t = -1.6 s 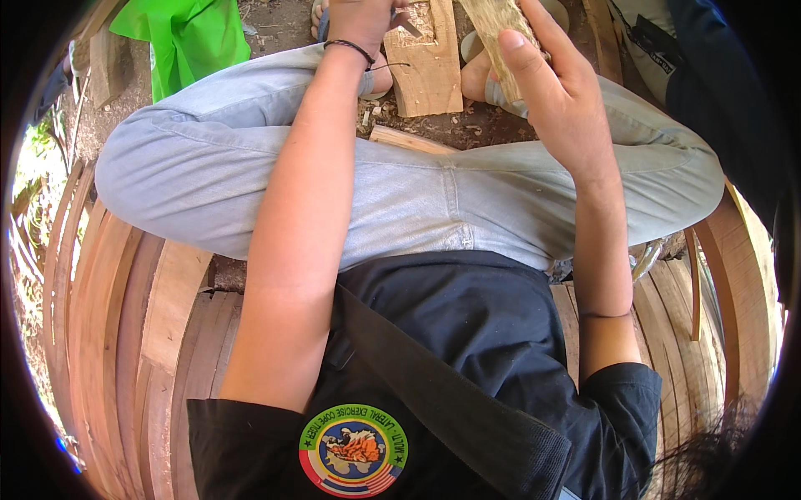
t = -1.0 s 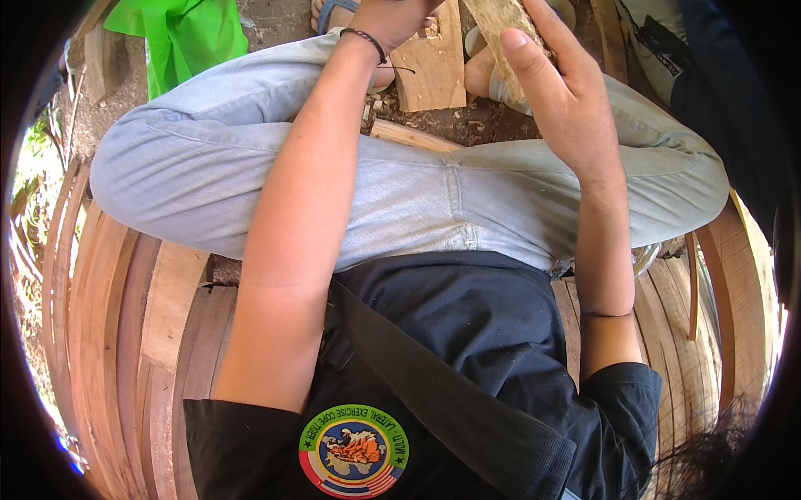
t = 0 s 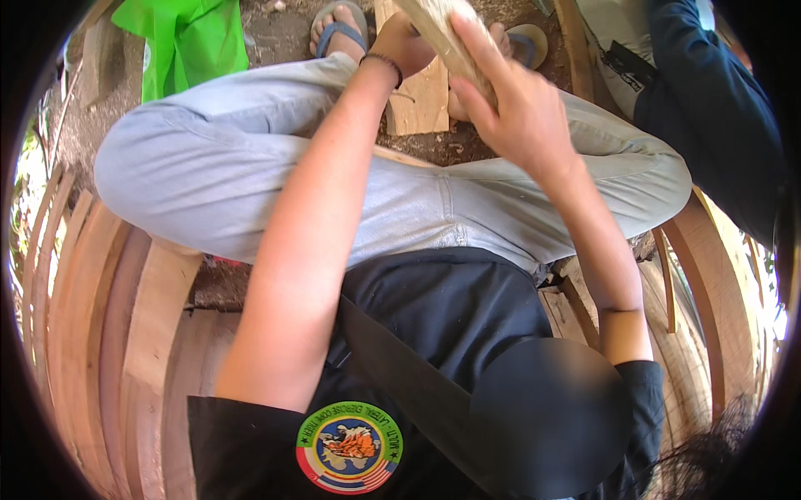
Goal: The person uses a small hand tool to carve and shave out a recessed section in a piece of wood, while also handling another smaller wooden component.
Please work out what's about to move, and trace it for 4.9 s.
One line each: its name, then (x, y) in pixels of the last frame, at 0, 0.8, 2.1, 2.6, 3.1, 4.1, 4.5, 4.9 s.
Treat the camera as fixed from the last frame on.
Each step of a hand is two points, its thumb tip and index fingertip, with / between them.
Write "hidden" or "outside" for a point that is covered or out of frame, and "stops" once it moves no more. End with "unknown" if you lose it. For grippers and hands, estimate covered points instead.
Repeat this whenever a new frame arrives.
blue-handled chisel: (379, 16) outside (374, 19) (381, 17) (398, 24) (425, 52) (419, 45) (442, 53)
rough wooden mallet block: (448, 35) (463, 84) (453, 97) (454, 98) (454, 98) (448, 98) (574, 20) (463, 57)
left hand: (443, 29)/(436, 26) outside outside/(381, 2) outside/(387, 1) outside/(407, 9) (461, 53)/(437, 54) (455, 46)/(431, 49) (458, 56)/(443, 50)
right hand: (476, 76)/(473, 20) (468, 109)/(475, 85) (453, 128)/(462, 99) (454, 128)/(463, 100) (454, 127)/(463, 101) (453, 130)/(457, 95) (551, 100)/(611, 59) (482, 121)/(507, 54)

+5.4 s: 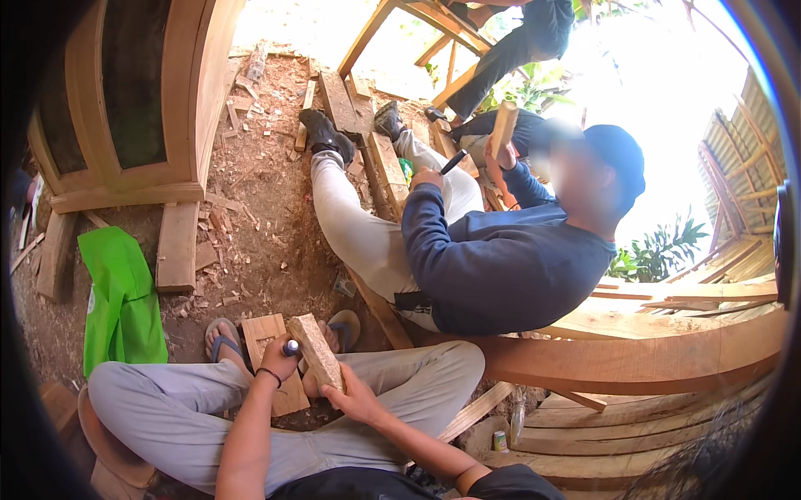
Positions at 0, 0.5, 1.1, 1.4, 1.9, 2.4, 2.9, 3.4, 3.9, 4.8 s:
blue-handled chisel: (288, 350) (276, 338) (261, 322) (240, 332) (257, 335) (258, 334) (265, 336) (269, 336) (275, 333) (257, 338)
rough wooden mallet block: (318, 354) (302, 353) (337, 323) (326, 319) (313, 326) (310, 327) (308, 328) (310, 326) (309, 314) (321, 323)
left hand: (301, 349)/(295, 348) (300, 344)/(292, 342) (276, 311)/(271, 322) (244, 305)/(239, 319) (270, 313)/(261, 322) (268, 311)/(263, 322) (282, 318)/(275, 329) (288, 322)/(281, 335) (295, 330)/(288, 340) (264, 315)/(259, 327)
right hand: (325, 386)/(329, 366) (319, 387)/(328, 354) (338, 353)/(342, 348) (327, 349)/(333, 339) (318, 354)/(325, 341) (317, 356)/(323, 342) (315, 357)/(321, 343) (316, 353)/(322, 337) (295, 339)/(315, 308) (321, 333)/(320, 339)

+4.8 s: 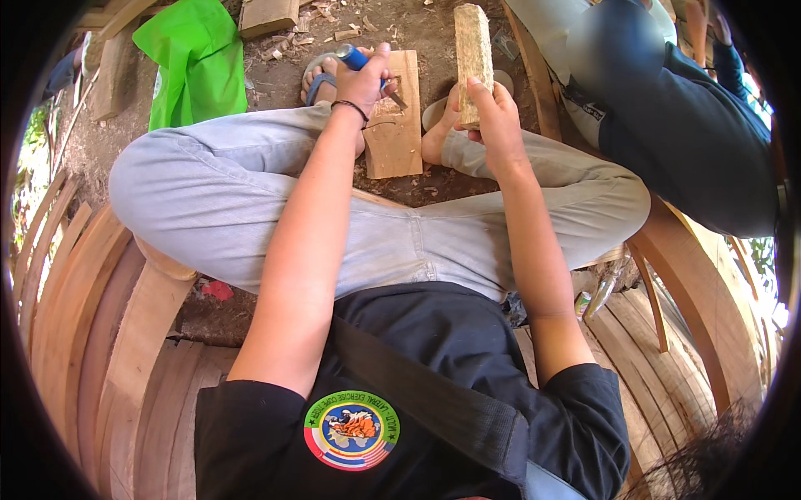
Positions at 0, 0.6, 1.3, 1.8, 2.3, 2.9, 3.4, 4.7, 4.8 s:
blue-handled chisel: (372, 75) (379, 84) (403, 79) (342, 68) (354, 65) (380, 59) (379, 57) (385, 46) (389, 45)
rough wooden mallet block: (473, 65) (437, 56) (431, 62) (475, 75) (461, 78) (455, 79) (436, 90) (446, 108) (460, 80)
left hand: (388, 45)/(377, 61) (405, 73)/(399, 78) (422, 83)/(420, 75) (356, 38)/(348, 54) (373, 48)/(356, 49) (400, 52)/(372, 45) (392, 49)/(375, 45) (398, 41)/(382, 36) (399, 39)/(381, 33)
right hand: (472, 77)/(464, 87) (439, 96)/(456, 80) (444, 119)/(472, 93) (476, 89)/(470, 100) (463, 92)/(459, 101) (455, 95)/(456, 104) (439, 119)/(464, 118) (454, 118)/(473, 115) (468, 91)/(478, 94)

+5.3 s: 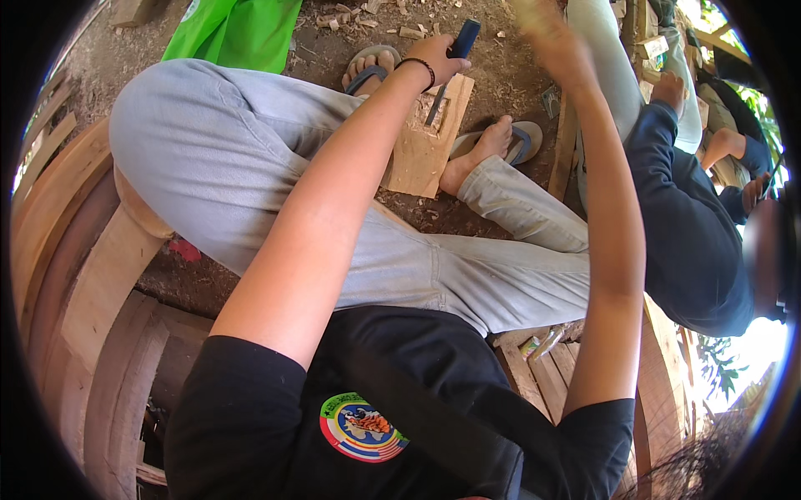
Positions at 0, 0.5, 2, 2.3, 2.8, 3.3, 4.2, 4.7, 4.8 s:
blue-handled chisel: (453, 65) (458, 69) (445, 66) (466, 65) (453, 70) (451, 74) (459, 90) stops
rough wooden mallet block: (536, 15) (541, 16) (529, 122) (476, 154) (487, 151) (487, 151) (614, 132) (690, 155) (653, 125)
left hand: (467, 66)/(452, 52) (475, 71)/(455, 58) (459, 56)/(441, 46) (477, 67)/(468, 55) (452, 82)/(448, 60) (456, 79)/(455, 70) (456, 96)/(463, 81) (464, 105)/(469, 85) (461, 109)/(468, 80)
right hand: (527, 21)/(534, 1) outside (548, 148)/(546, 130) (485, 176)/(490, 155) (496, 165)/(503, 158) (496, 165)/(505, 156) (613, 147)/(640, 117) (674, 135)/(669, 121) (567, 115)/(601, 109)

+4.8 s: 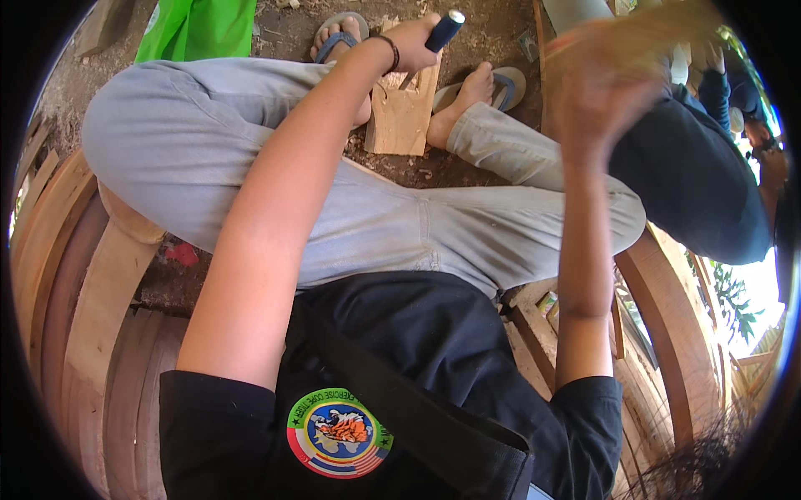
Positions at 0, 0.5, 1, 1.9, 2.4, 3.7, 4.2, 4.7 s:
blue-handled chisel: (433, 45) (441, 45) (434, 53) (417, 64) (418, 59) (430, 74) (414, 149) (419, 56)
rough wooden mallet block: (638, 37) (731, 119) (545, 67) (547, 84) (535, 83) (557, 79) (527, 88) (530, 96)
left hand: (439, 59)/(442, 31) (446, 63)/(443, 37) (453, 73)/(432, 56) (432, 81)/(423, 69) (437, 75)/(421, 64) (441, 89)/(437, 78) (405, 154)/(414, 150) (445, 73)/(425, 64)
right hand: (547, 36)/(581, 30) (671, 62)/(678, 58) (532, 107)/(522, 99) (542, 110)/(523, 110) (532, 107)/(515, 107) (528, 112)/(549, 91) (531, 110)/(509, 120) (533, 110)/(512, 119)

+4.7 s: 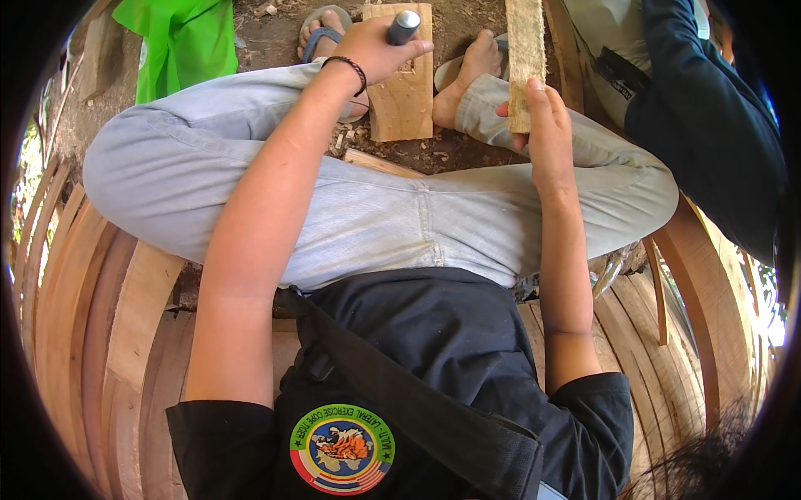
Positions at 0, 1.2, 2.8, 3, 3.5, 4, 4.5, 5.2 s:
blue-handled chisel: (400, 37) (404, 42) (398, 24) (401, 24) (407, 30) (406, 48) (390, 37) (374, 16)
rough wooden mallet block: (527, 60) (445, 98) (455, 92) (457, 91) (464, 60) outside (514, 23) (491, 22)
left hand: (431, 50)/(411, 44) (434, 47)/(412, 42) (420, 39)/(403, 35) (423, 40)/(406, 35) (424, 50)/(409, 47) (419, 64)/(411, 58) (413, 50)/(402, 40) (403, 25)/(388, 16)
right hand: (531, 76)/(513, 89) (447, 119)/(465, 126) (466, 122)/(490, 111) (466, 123)/(490, 112) (476, 95)/(502, 79) (459, 54)/(509, 5) (504, 52)/(526, 47) (488, 52)/(508, 47)

